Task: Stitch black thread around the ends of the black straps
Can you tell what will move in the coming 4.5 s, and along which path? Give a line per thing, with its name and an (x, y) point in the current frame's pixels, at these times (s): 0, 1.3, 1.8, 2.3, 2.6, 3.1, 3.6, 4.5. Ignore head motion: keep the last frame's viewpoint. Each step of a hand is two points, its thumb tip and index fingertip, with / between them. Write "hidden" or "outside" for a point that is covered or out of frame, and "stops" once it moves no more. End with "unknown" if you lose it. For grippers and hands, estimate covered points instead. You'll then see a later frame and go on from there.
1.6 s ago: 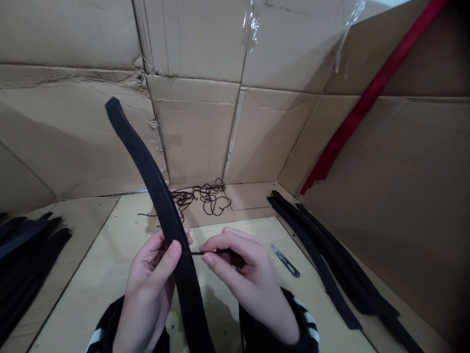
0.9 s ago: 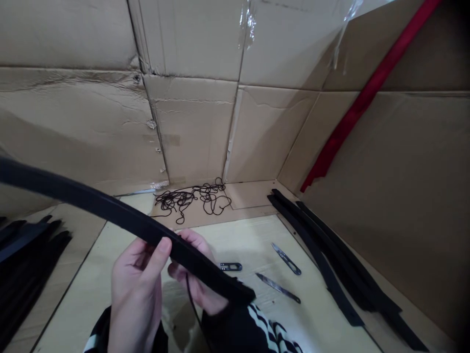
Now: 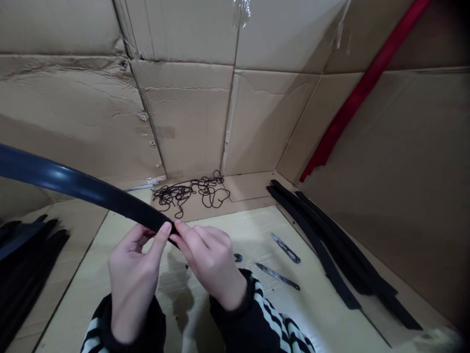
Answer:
long black strap: (151, 218) (163, 239) (165, 242) (161, 243) (160, 258) (188, 243) (213, 225) (202, 211)
length of black thread: hidden (227, 297) (216, 295) (194, 308) (188, 314) (217, 294) (244, 299) (237, 297)
left hand: (170, 223)/(167, 225) (172, 244)/(175, 241) (174, 257)/(180, 257) (156, 237)/(164, 258) (160, 252)/(172, 266) (154, 232)/(187, 225) (199, 258)/(203, 232) (182, 225)/(197, 227)
right hand: (175, 236)/(173, 222) (178, 268)/(185, 263) (176, 272)/(188, 262) (157, 274)/(169, 270) (153, 298)/(167, 278) (186, 248)/(184, 246) (199, 244)/(222, 252) (197, 238)/(187, 235)

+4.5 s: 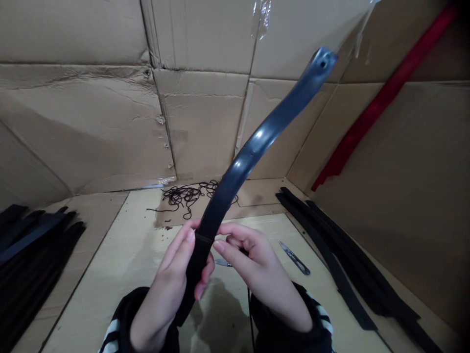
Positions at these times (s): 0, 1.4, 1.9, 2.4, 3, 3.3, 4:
long black strap: (215, 213) (216, 207) (225, 207) (230, 206) (228, 205) (226, 203) (223, 200)
left hand: (197, 225)/(209, 228) (205, 228)/(210, 254) (219, 227)/(224, 241) (216, 232)/(224, 267) (221, 239)/(223, 268) (214, 234)/(221, 269) (220, 228)/(222, 245)
right hand: (211, 239)/(200, 235) (217, 232)/(211, 227) (218, 221)/(221, 223) (218, 238)/(201, 222) (221, 241)/(200, 222) (215, 244)/(198, 225) (222, 225)/(223, 234)

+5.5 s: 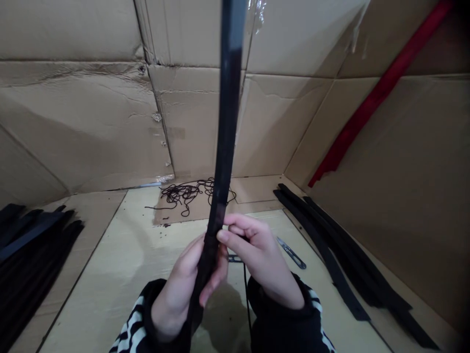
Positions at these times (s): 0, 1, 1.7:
left hand: (211, 226)/(223, 262) (210, 218)/(216, 238) (212, 221)/(227, 240)
right hand: (212, 230)/(213, 235) (212, 215)/(216, 225) (213, 218)/(216, 223)

